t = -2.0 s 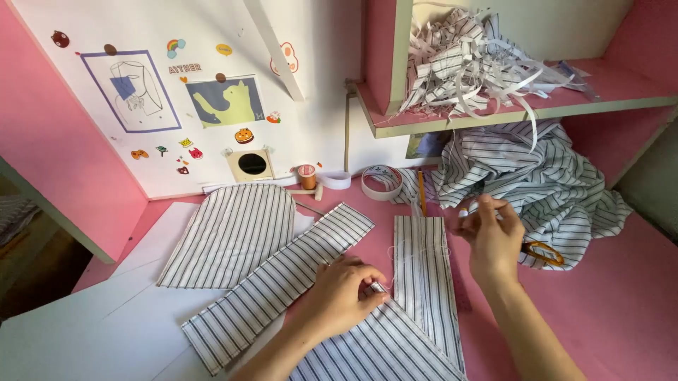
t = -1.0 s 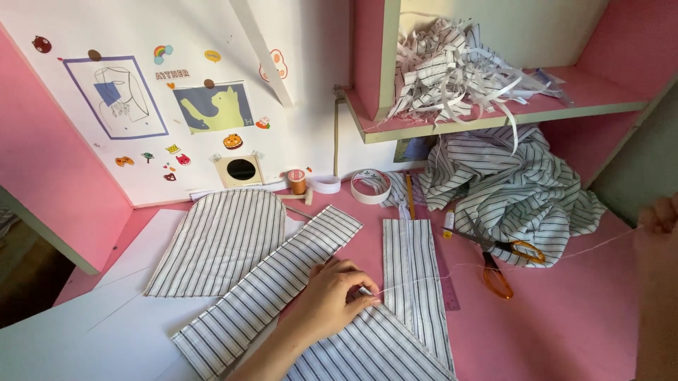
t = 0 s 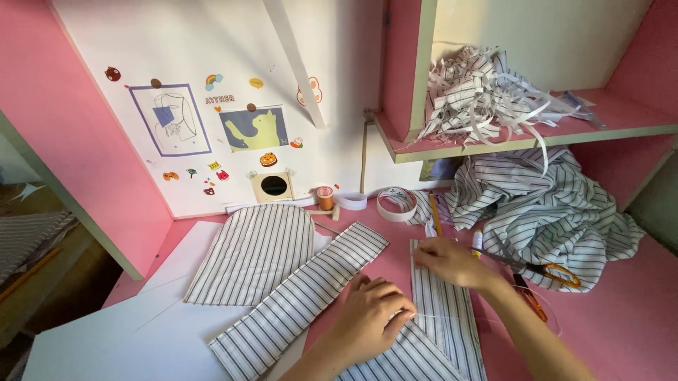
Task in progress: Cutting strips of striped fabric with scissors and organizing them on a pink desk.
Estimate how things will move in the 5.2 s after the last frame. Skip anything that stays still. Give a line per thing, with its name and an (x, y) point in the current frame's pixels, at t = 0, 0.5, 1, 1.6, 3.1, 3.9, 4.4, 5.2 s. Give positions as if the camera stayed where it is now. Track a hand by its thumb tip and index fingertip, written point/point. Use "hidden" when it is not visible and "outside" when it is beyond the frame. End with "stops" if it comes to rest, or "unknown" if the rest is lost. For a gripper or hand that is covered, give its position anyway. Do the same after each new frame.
orange-handled scissors: (518, 269) (518, 269) (531, 271) (534, 280) (640, 244) (397, 234) (400, 224) (399, 225)
long striped fabric strip: (299, 300) (299, 300) (299, 300) (299, 300) (299, 300) (320, 291) (320, 263) (315, 239)
thin white sewing thread: (482, 319) (516, 305) stops
left hand: (411, 315)/(410, 319) (344, 279)/(324, 252) (330, 251)/(326, 239) (295, 251)/(296, 241) (336, 240)/(340, 246) (347, 248)/(348, 252) (329, 220)/(331, 223) (178, 135)/(181, 135)
right hand: (413, 253)/(425, 268) (425, 228)/(420, 221) (520, 300)/(528, 294) (534, 292)/(534, 271) (613, 218)/(598, 230) (373, 261)/(393, 234) (377, 260)/(401, 236) (377, 260)/(399, 234)

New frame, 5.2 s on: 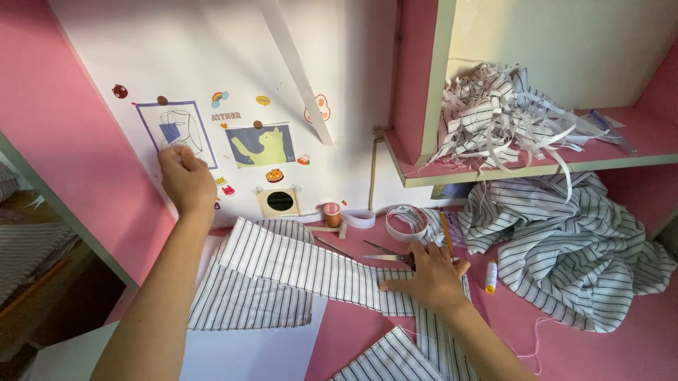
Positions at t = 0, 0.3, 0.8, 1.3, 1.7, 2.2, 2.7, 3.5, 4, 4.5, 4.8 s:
orange-handled scissors: (406, 259) (404, 261) (403, 263) (424, 249) (417, 245) (408, 239) (418, 233) (420, 236) (412, 242) (401, 265) (400, 260)
long striped fabric strip: (318, 267) (324, 290) (338, 296) (337, 295) (273, 275) (338, 291) (342, 288) (330, 285) (329, 289) stops
long white tape strip: (290, 53) (290, 53) (290, 53) (290, 53) (290, 53) (290, 53) (290, 53) (279, 21) (278, 32) (264, 57) (253, 74)
left hand: (183, 153)/(186, 153) (177, 175)/(179, 174) (345, 289)/(344, 285) (421, 245)/(418, 258) (599, 103)/(580, 74) (323, 151)/(321, 142) (330, 159)/(324, 147) (336, 171)/(324, 166) (331, 207)/(319, 191) (283, 218)/(281, 205) (279, 225)/(275, 208)
right hand: (383, 286)/(408, 259) (383, 288)/(409, 261) (382, 286)/(409, 263) (390, 280)/(404, 260) (414, 270)/(417, 250) (423, 268)/(418, 230) (421, 257)/(426, 228) (422, 259)/(425, 234) (415, 262)/(419, 238) (403, 292)/(405, 271) (403, 291)/(403, 268)

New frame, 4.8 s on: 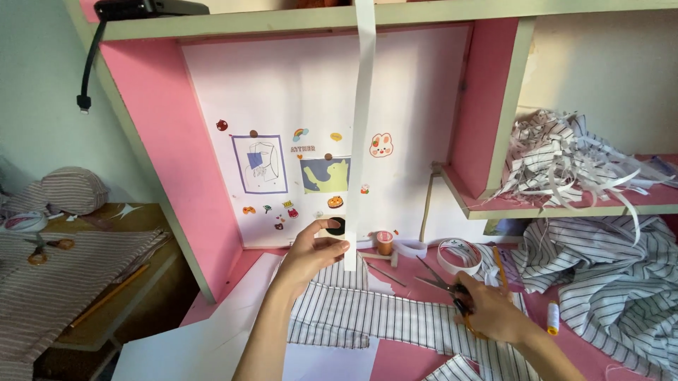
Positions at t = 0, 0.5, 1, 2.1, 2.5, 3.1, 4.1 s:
orange-handled scissors: (453, 290) (456, 241) (433, 178) (429, 91) (403, 77) (375, 70) (376, 73)
long striped fabric strip: (379, 317) (379, 301) (380, 272) (424, 233) (415, 230) (400, 226) (402, 226)
long white tape strip: (360, 116) (343, 126) (344, 108) (362, 118) (364, 110) (363, 112) (367, 120)
left hand: (347, 245)/(342, 229) (322, 253)/(320, 235) (319, 252)/(321, 248) (368, 275)/(361, 252) (372, 274)/(364, 255) stops
right hand: (456, 322)/(456, 299) (449, 274)/(450, 255) (432, 216)/(428, 190) (432, 138)/(441, 108) (416, 122)/(419, 95) (388, 117)/(393, 84) (387, 117)/(396, 94)

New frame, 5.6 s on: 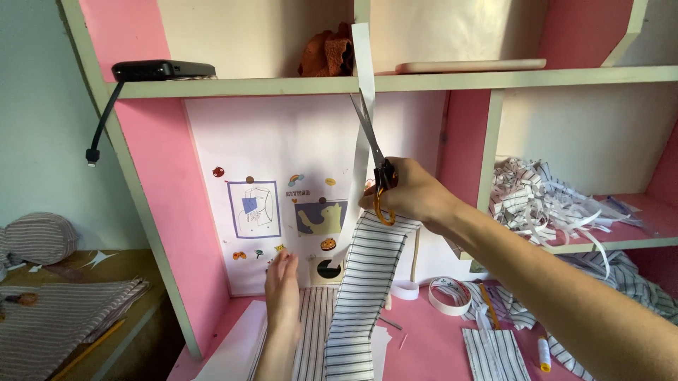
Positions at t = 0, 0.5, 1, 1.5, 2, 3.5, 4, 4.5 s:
orange-handled scissors: (379, 164) (395, 172) (428, 214) (409, 212) (415, 215) hidden hidden (500, 316)
long striped fabric strip: (362, 296) (384, 297) (394, 297) (394, 304) (394, 303) (394, 293) stops
long white tape strip: (363, 153) (364, 162) (363, 161) (360, 165) (363, 159) (364, 106) stops
short white tape piece: hidden hidden hidden hidden hidden (425, 160) (431, 147) (424, 150)
left hand: (298, 257)/(291, 251) (363, 206)/(362, 207) (364, 209)/(365, 212) (363, 205)/(365, 211) (366, 206)/(367, 211) (436, 88)/(435, 88) (446, 78)/(372, 23) (437, 199)/(411, 176)
right hand: (361, 207)/(368, 190) (376, 211)/(388, 192) (428, 252)/(424, 216) (402, 246)/(400, 213) (408, 248)/(402, 217) unknown

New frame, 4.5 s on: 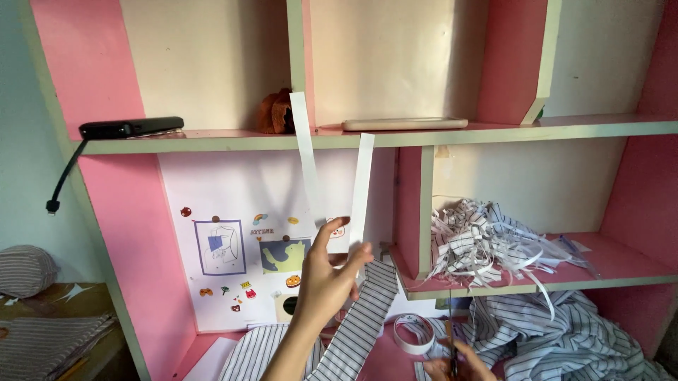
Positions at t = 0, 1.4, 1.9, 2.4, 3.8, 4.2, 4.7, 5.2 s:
orange-handled scissors: (453, 358) (497, 309) (364, 346) (359, 329) (354, 329) (351, 332) stops
left hand: (368, 246)/(352, 221) (351, 268)/(337, 239) (358, 276)/(332, 259) (353, 277)/(323, 258) (346, 272)/(329, 262) (345, 271)/(347, 273) (346, 272)/(349, 279) (345, 271)/(348, 279)
right hand: (426, 361)/(438, 340) (487, 335)/(503, 297) (343, 349)/(343, 358) (332, 333)/(339, 342) (327, 334)/(341, 346) (324, 337)/(337, 349) stops

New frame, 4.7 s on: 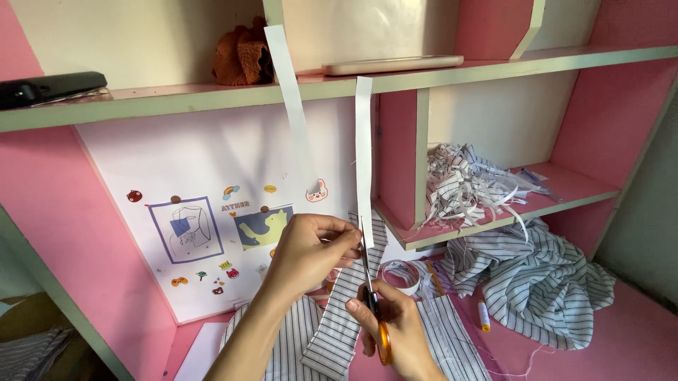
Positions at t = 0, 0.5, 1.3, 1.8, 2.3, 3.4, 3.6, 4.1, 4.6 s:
orange-handled scissors: (370, 291) (366, 292) (365, 291) (367, 299) (362, 283) (365, 261) (365, 264) (366, 261) (367, 268)
right hand: (348, 301)/(356, 312) (342, 304)/(356, 313) (338, 310)/(360, 315) (350, 311)/(351, 321) (347, 297)/(338, 291) (342, 271)/(340, 270) (340, 270)/(347, 278) (340, 270)/(349, 281) (351, 272)/(353, 292)

